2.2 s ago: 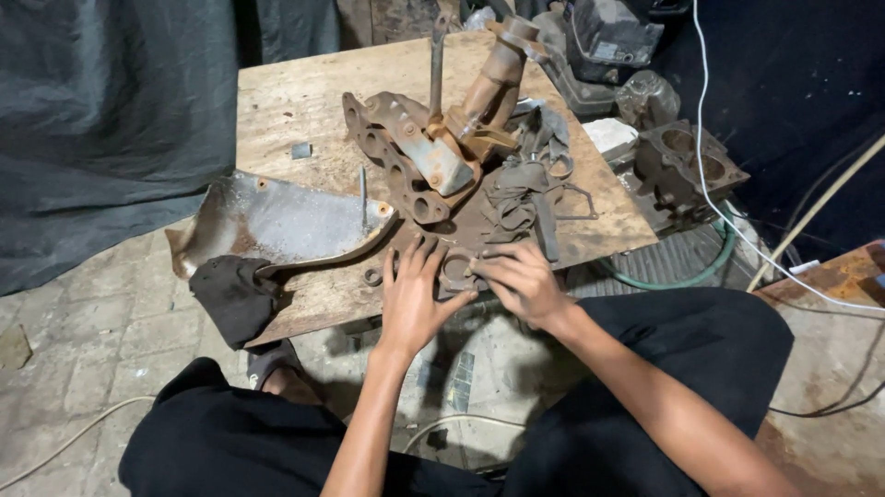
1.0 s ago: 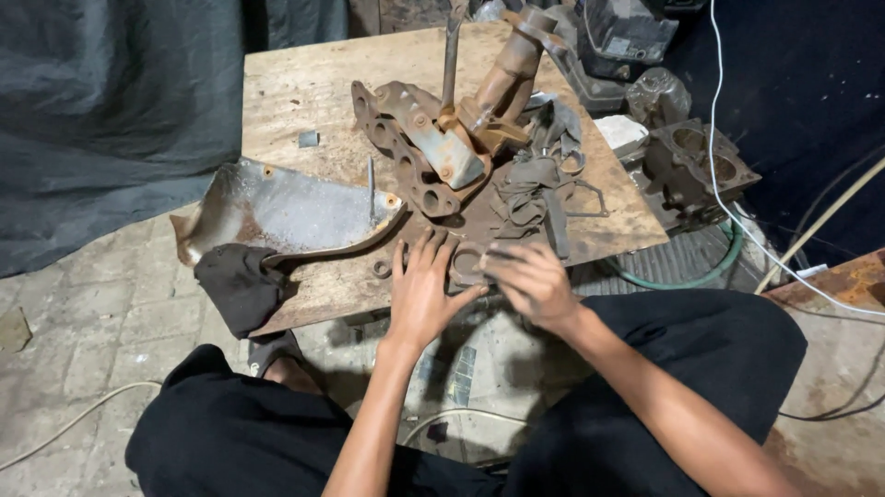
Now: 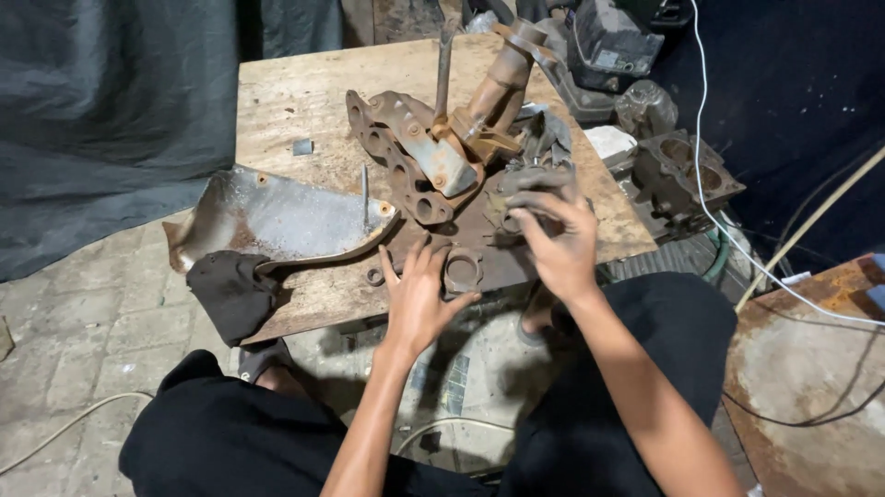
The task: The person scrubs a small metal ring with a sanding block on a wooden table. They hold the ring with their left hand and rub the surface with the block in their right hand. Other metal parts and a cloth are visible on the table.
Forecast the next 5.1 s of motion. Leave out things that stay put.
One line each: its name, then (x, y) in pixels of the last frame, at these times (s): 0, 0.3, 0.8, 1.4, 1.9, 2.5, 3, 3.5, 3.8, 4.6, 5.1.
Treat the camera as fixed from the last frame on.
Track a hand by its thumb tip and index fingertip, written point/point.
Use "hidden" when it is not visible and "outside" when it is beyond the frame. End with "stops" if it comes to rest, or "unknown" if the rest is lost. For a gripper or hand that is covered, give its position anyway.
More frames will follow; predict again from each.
small yellowish sanding block: (486, 235) (493, 212) (505, 167) (484, 250) (485, 249) (470, 254) stops
right hand: (513, 207)/(507, 203) (557, 169)/(558, 161) (518, 175)/(516, 165) (492, 254)/(482, 242) (486, 259)/(481, 241) (471, 253)/(468, 238) (472, 246)/(469, 232) (481, 250)/(476, 238) (479, 246)/(474, 239) (480, 255)/(479, 244) (479, 241)/(478, 240)

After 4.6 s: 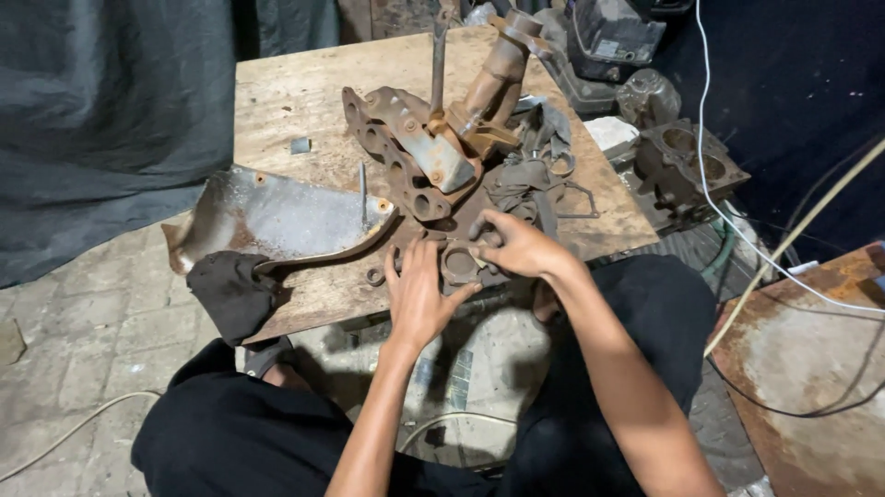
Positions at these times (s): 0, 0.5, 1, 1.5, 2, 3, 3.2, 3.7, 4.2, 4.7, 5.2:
small yellowish sanding block: (477, 255) (473, 252) (474, 254) (480, 227) (500, 247) (467, 261) (463, 249) (469, 241) (474, 252) (467, 241) (471, 245)
right hand: (477, 252)/(477, 241) (477, 238)/(476, 236) (475, 240)/(473, 234) (484, 216)/(485, 204) (510, 245)/(514, 216) (472, 254)/(486, 227) (468, 244)/(468, 233) (472, 232)/(477, 226) (481, 246)/(476, 239) (473, 235)/(472, 229) (475, 240)/(473, 232)

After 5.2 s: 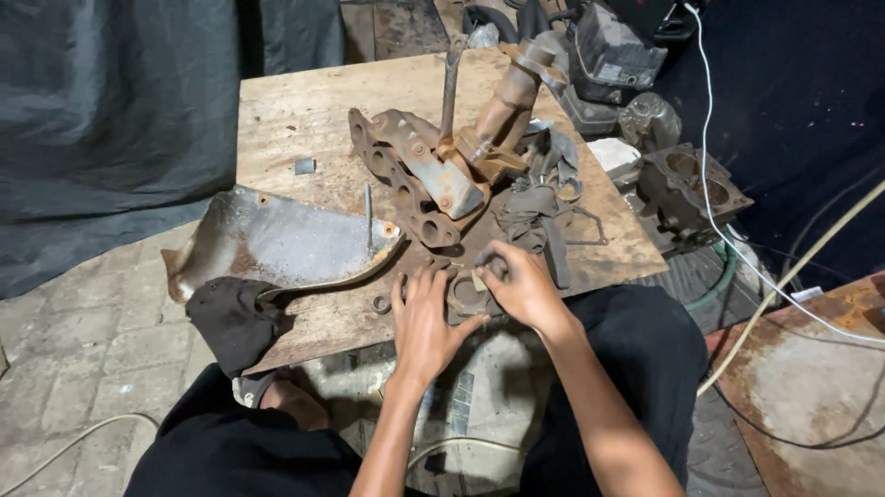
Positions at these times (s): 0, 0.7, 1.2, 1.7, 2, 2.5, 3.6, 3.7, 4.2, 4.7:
small yellowish sanding block: (478, 279) (474, 273) (483, 255) (479, 267) (480, 270) (481, 271) (488, 279) (483, 273) (481, 273) (489, 280)
right hand: (483, 274)/(481, 265) (483, 266)/(478, 255) (488, 252)/(485, 241) (486, 267)/(481, 257) (486, 269)/(481, 260) (485, 270)/(480, 260) (495, 278)/(490, 269) (487, 272)/(483, 260) (491, 270)/(486, 259) (494, 278)/(492, 270)

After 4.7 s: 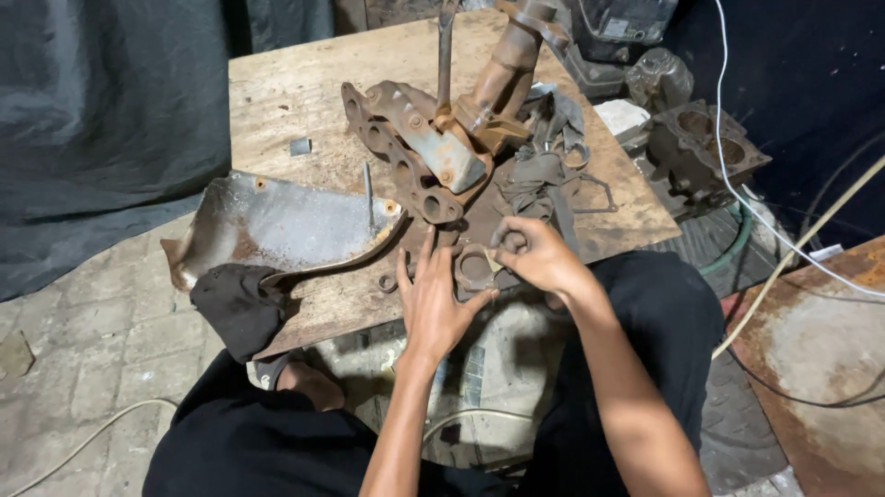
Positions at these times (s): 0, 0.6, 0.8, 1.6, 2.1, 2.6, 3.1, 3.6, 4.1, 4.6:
right hand: (499, 257)/(496, 249) (491, 249)/(487, 240) (489, 248)/(487, 240) (490, 247)/(486, 239) (498, 255)/(493, 249) (490, 251)/(487, 243) (488, 241)/(489, 241) (498, 257)/(493, 250) (489, 248)/(488, 242) (487, 242)/(486, 236)

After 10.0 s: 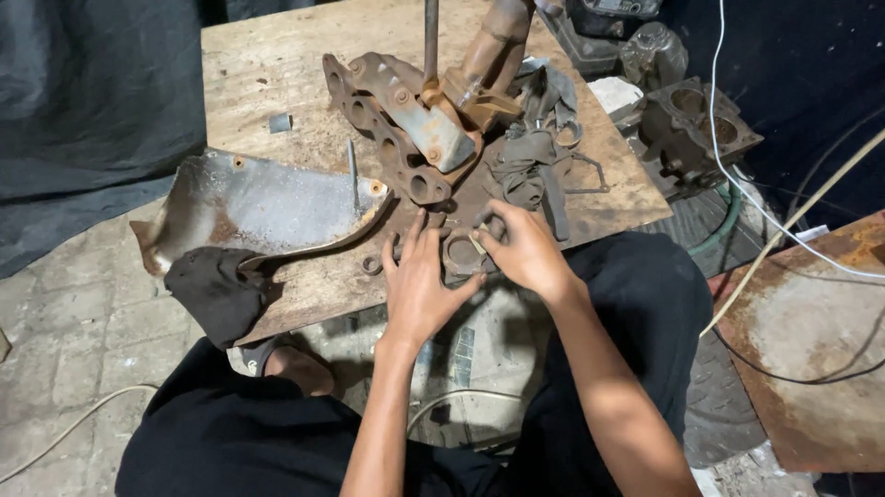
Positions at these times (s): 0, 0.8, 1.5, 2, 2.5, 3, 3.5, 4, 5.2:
small yellowish sanding block: (477, 242) (483, 242) (486, 248) (473, 237) (496, 238) (478, 236) (484, 248) (480, 242) (479, 241)
right hand: (485, 233)/(482, 229) (490, 238)/(487, 227) (488, 239)/(495, 242) (479, 230)/(487, 227) (501, 231)/(497, 220) (486, 236)/(482, 224) (492, 245)/(488, 236) (486, 235)/(484, 231) (486, 237)/(482, 229)

